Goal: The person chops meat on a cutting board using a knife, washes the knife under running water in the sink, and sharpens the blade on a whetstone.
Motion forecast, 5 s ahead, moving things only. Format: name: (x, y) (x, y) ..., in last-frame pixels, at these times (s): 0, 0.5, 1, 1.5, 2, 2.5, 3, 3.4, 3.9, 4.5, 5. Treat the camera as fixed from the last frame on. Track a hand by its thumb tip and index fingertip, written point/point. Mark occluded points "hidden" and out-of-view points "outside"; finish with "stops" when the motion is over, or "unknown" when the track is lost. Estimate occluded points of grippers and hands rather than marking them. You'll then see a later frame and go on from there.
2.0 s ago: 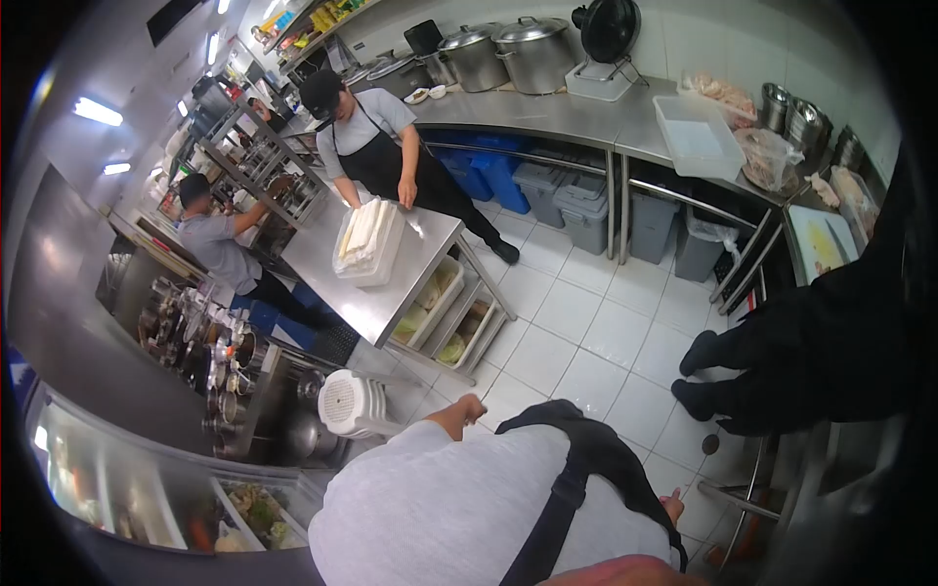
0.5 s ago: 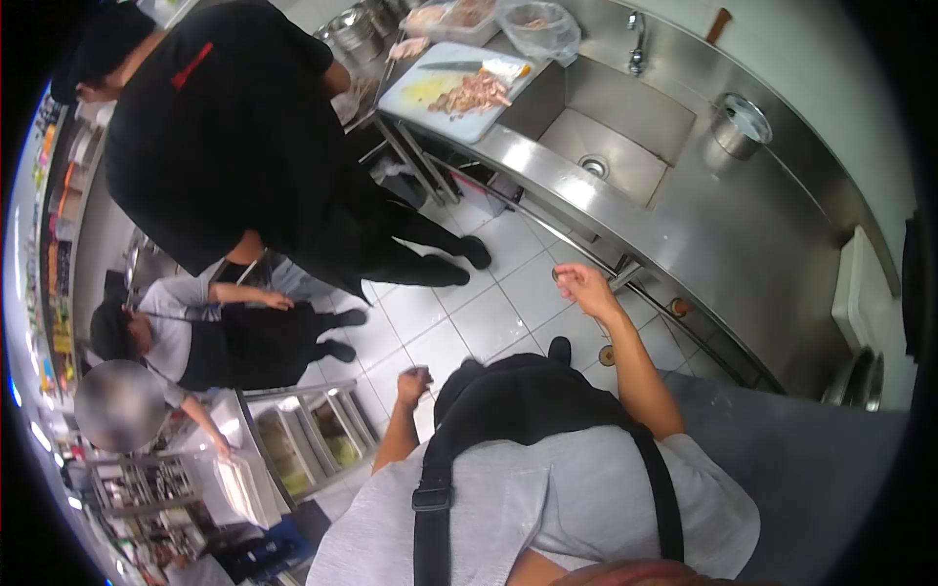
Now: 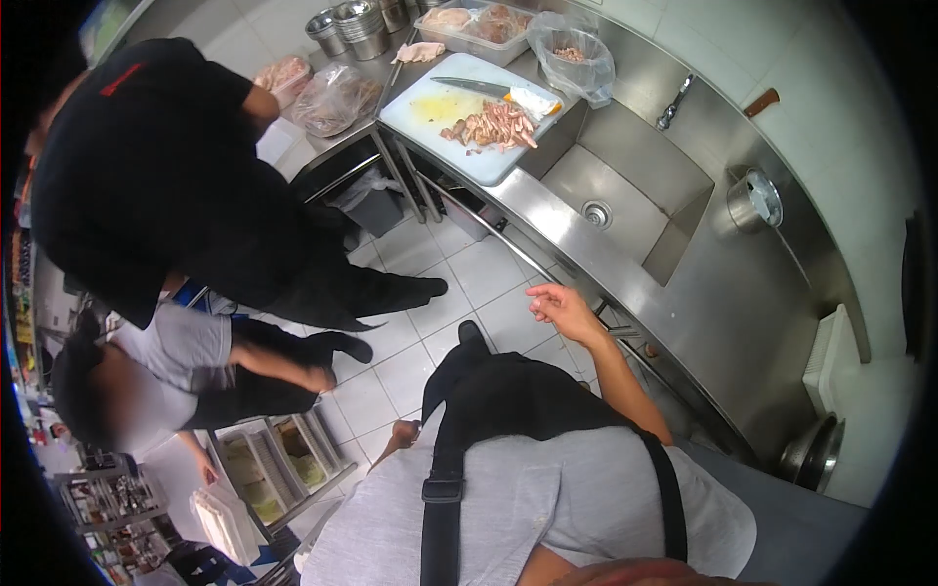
kitchen knife with yellow handle: (501, 92) (501, 92) (500, 90) (551, 117) (481, 109) (498, 89) (500, 97) stops
pile of sliced meat: (494, 127) (494, 127) (494, 127) (494, 127) (474, 109) (461, 106) stops
empty clear plastic tub: (278, 144) (278, 144) (278, 144) (278, 144) (278, 144) (278, 144) (258, 151) (284, 87) (617, 107) (842, 345) (835, 374)
left hand: (421, 420)/(419, 419) (395, 284)/(399, 287) (412, 183)/(408, 179) (471, 138)/(453, 97) (478, 117)/(458, 86) (394, 107)/(395, 102) (269, 169)/(273, 180) (275, 151)/(279, 157) (527, 115)/(531, 113) (709, 270)/(714, 265) (624, 219)/(622, 218)
right hand: (538, 300)/(528, 293) (531, 120)/(529, 108) (532, 100)/(528, 88) (567, 142)/(573, 129) (495, 127)/(501, 111) (518, 109)/(513, 88) (509, 105)/(513, 91) (495, 137)/(495, 128) (594, 192)/(598, 189) (844, 370)/(836, 374) (722, 258)/(720, 251)

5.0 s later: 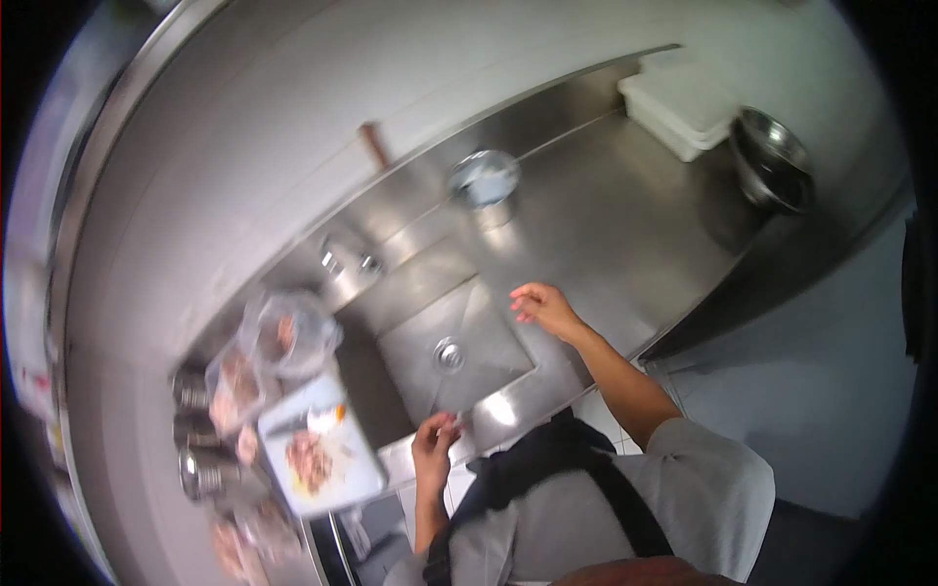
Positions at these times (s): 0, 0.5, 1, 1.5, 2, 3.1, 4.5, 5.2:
kitchen knife with yellow handle: (308, 420) (308, 420) (308, 420) (308, 420) (308, 420) (308, 420) (321, 411) (319, 463)
left hand: (448, 425)/(447, 417) (378, 459)/(380, 448) (371, 330)/(378, 327) (390, 296)/(394, 298) (412, 370)/(410, 362) (326, 479)/(324, 479) (313, 490)/(281, 485) (307, 497)/(301, 492)
right hand: (525, 296)/(518, 292) (395, 295)/(399, 268) (381, 297)/(375, 302) (362, 283)/(351, 275) (457, 336)/(450, 331) (303, 370)/(303, 363) (321, 429)/(318, 417) (319, 475)/(317, 466)

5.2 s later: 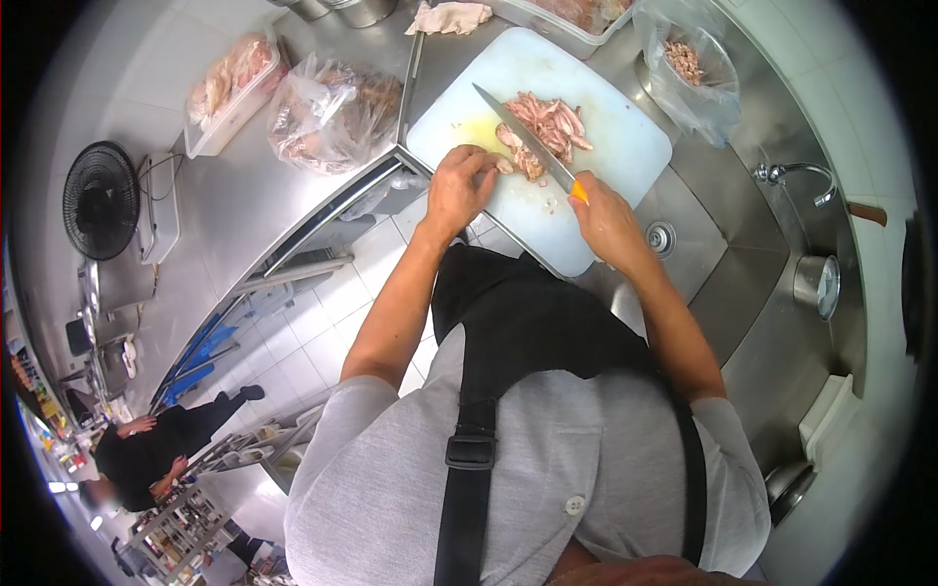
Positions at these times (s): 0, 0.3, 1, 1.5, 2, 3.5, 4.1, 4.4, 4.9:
kitchen knife with yellow handle: (554, 166) (547, 164) (538, 160) (534, 161) (513, 167) (538, 152) (539, 155) (569, 135) (599, 130)
left hand: (494, 172)/(495, 158) (495, 162)/(494, 150) (497, 143)/(497, 138) (492, 166)/(497, 158) (491, 170)/(494, 161) (470, 133)/(491, 94) (499, 158)/(497, 108) (518, 196)/(497, 139) (552, 189)/(541, 124)
right hand: (574, 198)/(582, 188) (568, 200)/(575, 189) (564, 195)/(568, 187) (553, 196)/(565, 184) (537, 202)/(545, 190) (556, 182)/(565, 171) (544, 184)/(559, 170) (569, 167)/(583, 150) (601, 158)/(608, 145)

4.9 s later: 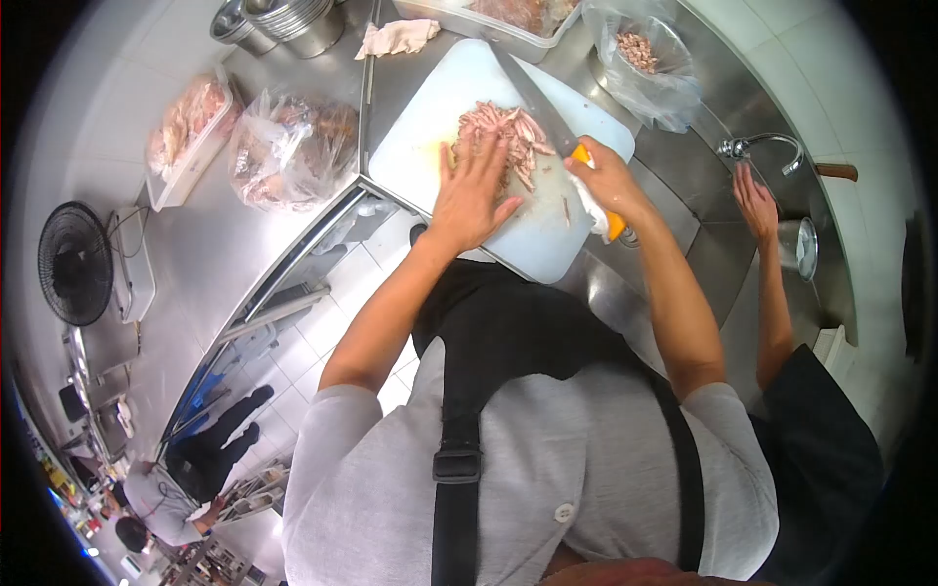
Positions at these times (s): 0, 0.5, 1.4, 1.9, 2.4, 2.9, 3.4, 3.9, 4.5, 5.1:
kitchen knife with yellow handle: (560, 133) (538, 124) (580, 137) (592, 154) (577, 157) (564, 145) (557, 138) (555, 136) (548, 134) (544, 148)
pile of sliced meat: (501, 142) (510, 149) (523, 140) (525, 147) (505, 155) (506, 162) (507, 162) (507, 162) (506, 161) (513, 154)
left hand: (520, 201)/(502, 138) (546, 187)/(512, 132) (539, 165)/(511, 103) (545, 168)/(523, 128) (545, 143)/(535, 135) (543, 145)/(544, 141) (541, 145)/(545, 142) (541, 142)/(544, 140) (532, 140)/(532, 139) (520, 156)/(525, 131)
right hand: (565, 163)/(571, 148) (566, 154)/(560, 136) (596, 174)/(601, 162) (598, 189)/(606, 180) (581, 193)/(592, 186) (568, 180)/(579, 178) (563, 171)/(572, 168) (558, 169)/(570, 164) (550, 173)/(561, 163) (549, 184)/(560, 178)

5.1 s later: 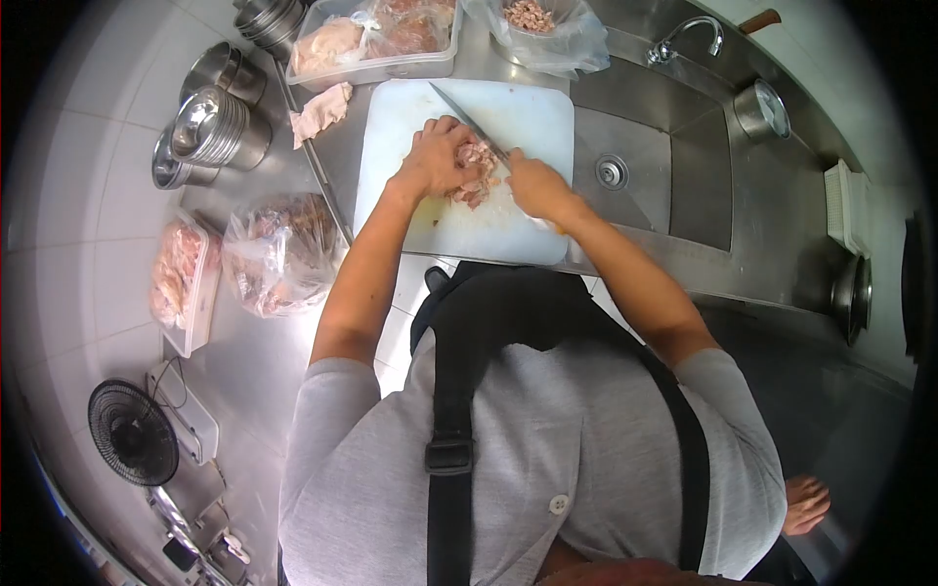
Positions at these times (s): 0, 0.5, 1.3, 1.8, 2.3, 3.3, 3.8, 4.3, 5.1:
kitchen knife with yellow handle: (492, 148) (493, 155) (485, 153) (478, 145) (476, 146) (480, 157) (498, 175) (501, 173) (531, 150)
left hand: (475, 167)/(469, 142) (474, 168)/(471, 154) (478, 172)/(471, 159) (473, 168)/(468, 153) (469, 167)/(460, 152) (459, 162)/(456, 154) (460, 163)/(456, 155) (457, 165)/(453, 151) (441, 144)/(438, 142)
right hand: (513, 177)/(520, 166) (509, 185)/(517, 169) (505, 184)/(514, 172) (498, 176)/(506, 160) (497, 174)/(504, 161) (501, 191)/(507, 176) (517, 206)/(525, 190) (525, 205)/(532, 191) (543, 177)/(554, 170)

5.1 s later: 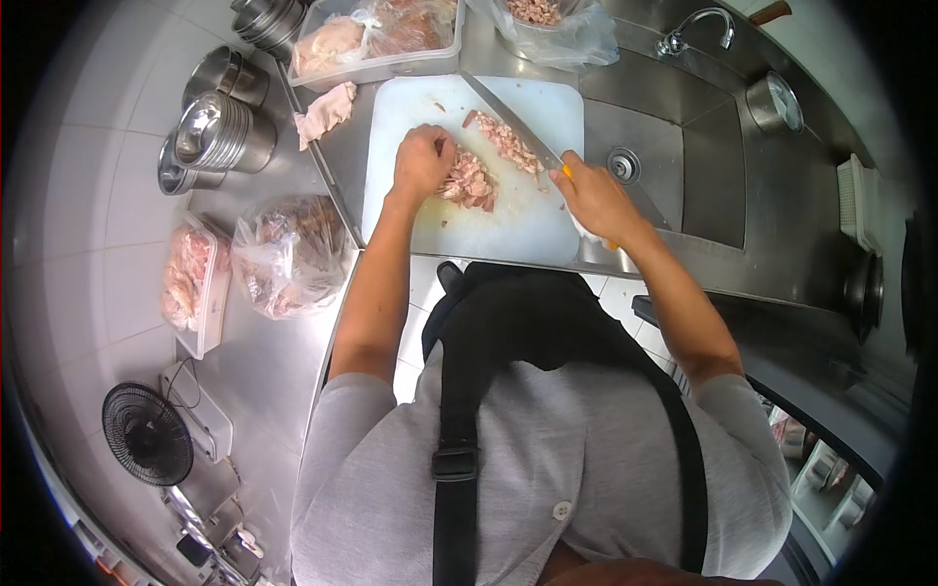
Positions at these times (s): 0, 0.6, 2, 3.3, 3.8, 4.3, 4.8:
kitchen knife with yellow handle: (539, 149) (527, 164) (529, 148) (512, 185) (491, 184) (510, 198) (501, 191)
left hand: (448, 143)/(445, 141) (453, 143)/(452, 138) (453, 158)/(447, 147) (473, 192)/(457, 169) (467, 188)/(462, 180) (464, 189)/(457, 179) (459, 190)/(451, 181)
right hand: (553, 177)/(564, 170) (543, 189)/(555, 183) (544, 174)/(555, 166) (532, 211)/(542, 199) (514, 210)/(522, 201) (530, 219)/(538, 210) (527, 214)/(534, 203)

